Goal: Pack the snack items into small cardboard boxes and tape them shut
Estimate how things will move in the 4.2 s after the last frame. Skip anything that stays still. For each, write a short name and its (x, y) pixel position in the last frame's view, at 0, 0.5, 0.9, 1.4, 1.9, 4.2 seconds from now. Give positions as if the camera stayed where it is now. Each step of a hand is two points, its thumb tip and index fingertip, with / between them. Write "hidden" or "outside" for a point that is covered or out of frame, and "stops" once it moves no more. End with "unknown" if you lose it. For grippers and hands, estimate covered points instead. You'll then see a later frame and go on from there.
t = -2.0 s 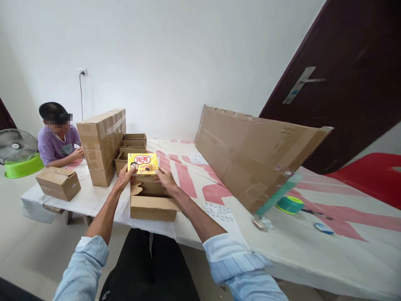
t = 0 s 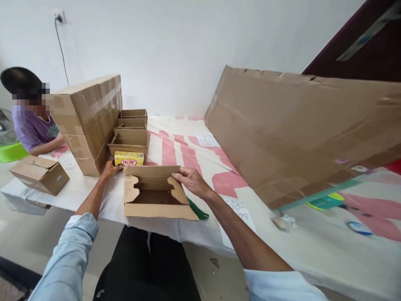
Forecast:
small open cardboard box: (157, 195) (154, 181) (160, 181) (138, 168) (133, 166) (143, 139)
green utility knife: (197, 211) (197, 211) (197, 211) (197, 211) (197, 211) (187, 194)
left hand: (127, 166)/(121, 161) (130, 164)/(125, 159) (124, 178)/(121, 170) (130, 194)/(130, 196) (138, 179)/(138, 186) (146, 156)/(145, 150)
right hand: (169, 174)/(175, 180) (172, 164)/(172, 166) (179, 168)/(179, 168) (152, 155)/(155, 158) (168, 180)/(167, 178) (187, 201)/(183, 194)

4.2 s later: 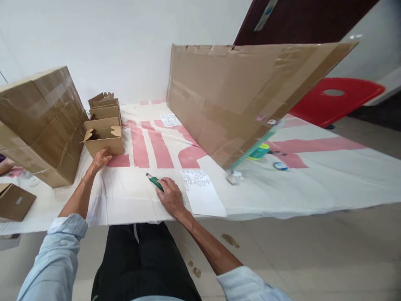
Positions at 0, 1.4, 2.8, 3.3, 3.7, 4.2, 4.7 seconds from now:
small open cardboard box: (104, 140) (108, 147) stops
small taped cardboard box: (13, 203) hidden (124, 203) (132, 201) stops
green utility knife: (156, 182) (156, 193) (158, 192) (164, 195) (163, 193) stops
right hand: (158, 188)/(153, 182) (159, 194)/(158, 190) (161, 194)/(159, 188) (162, 195)/(160, 188) (162, 195)/(159, 188) (162, 194)/(159, 188) (161, 192)/(159, 187)

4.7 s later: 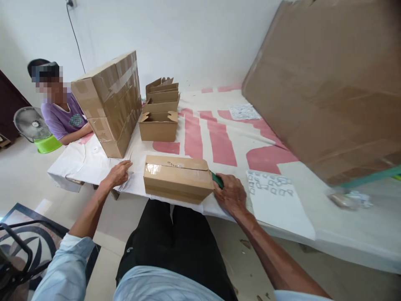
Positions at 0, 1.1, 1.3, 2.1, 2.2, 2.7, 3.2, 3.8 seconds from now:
small taped cardboard box: (178, 178) (178, 178) (178, 178) (179, 179) (179, 178) (168, 174) (175, 178) (175, 179)
left hand: (123, 177)/(132, 169) (127, 204)/(135, 200) (123, 191)/(127, 187) (156, 193)/(150, 160) (156, 192)/(148, 160) (159, 193)/(150, 157) (178, 193)/(161, 150) (181, 192)/(166, 151)
right hand: (214, 181)/(213, 176) (216, 183)/(213, 177) (215, 183)/(213, 177) (208, 165)/(206, 162) (204, 165)/(203, 162) (200, 156)/(199, 153) (161, 169)/(161, 169) (164, 165)/(164, 170)

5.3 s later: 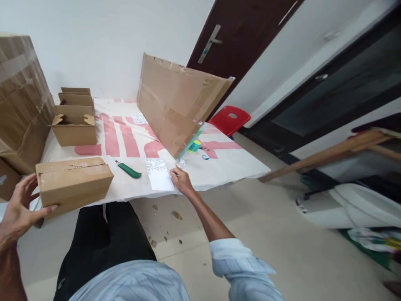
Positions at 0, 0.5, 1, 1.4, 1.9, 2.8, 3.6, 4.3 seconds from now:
small taped cardboard box: (74, 186) (73, 185) (75, 183) (76, 183) (92, 182) (93, 182) (87, 192) (89, 192)
green utility knife: (129, 170) (129, 170) (129, 170) (129, 170) (129, 170) (129, 170) (127, 176) (90, 172)
left hand: (58, 204)/(39, 175) (59, 203)/(40, 173) (62, 204)/(42, 173) (61, 203)/(43, 174) (72, 206)/(48, 175) (80, 206)/(61, 179) (62, 215)/(41, 202) (59, 211)/(46, 201)
right hand: (170, 172)/(170, 175) (157, 171)/(154, 173) (154, 172)/(153, 176) (155, 175)/(153, 178) (146, 171)/(143, 170) (91, 171)/(88, 169) (130, 180)/(131, 177) (99, 169)/(102, 172)

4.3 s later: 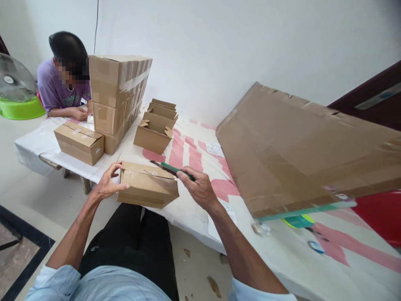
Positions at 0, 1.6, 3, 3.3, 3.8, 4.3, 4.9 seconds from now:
green utility knife: (174, 171) hidden (183, 184) (194, 202) stops
left hand: (130, 186)/(122, 173) (130, 190)/(125, 173) (129, 174)/(127, 151) (125, 169)/(129, 152) (131, 192)/(128, 153) (132, 196)/(128, 156) (134, 196)/(129, 156)

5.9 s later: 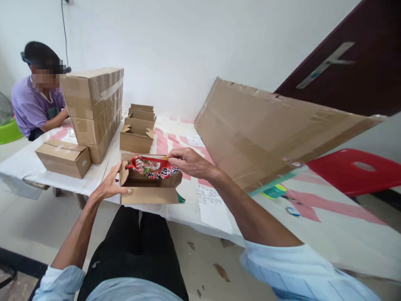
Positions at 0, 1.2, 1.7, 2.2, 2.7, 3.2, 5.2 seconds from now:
small taped cardboard box: (148, 181) (152, 183) (152, 183) (152, 183) (152, 183) (152, 183) (156, 171)
red snack bag: (152, 168) (141, 144) (140, 148) (140, 147) (150, 119) (127, 114) (139, 137)
left hand: (131, 191)/(123, 160) (131, 148)/(124, 149) (132, 150)/(126, 152) (132, 149)/(126, 150) (130, 130)/(125, 126) (124, 128)/(116, 127) (130, 145)/(122, 141)
right hand: (169, 162)/(170, 168) (150, 142)/(148, 144) (146, 148)/(149, 152) unknown

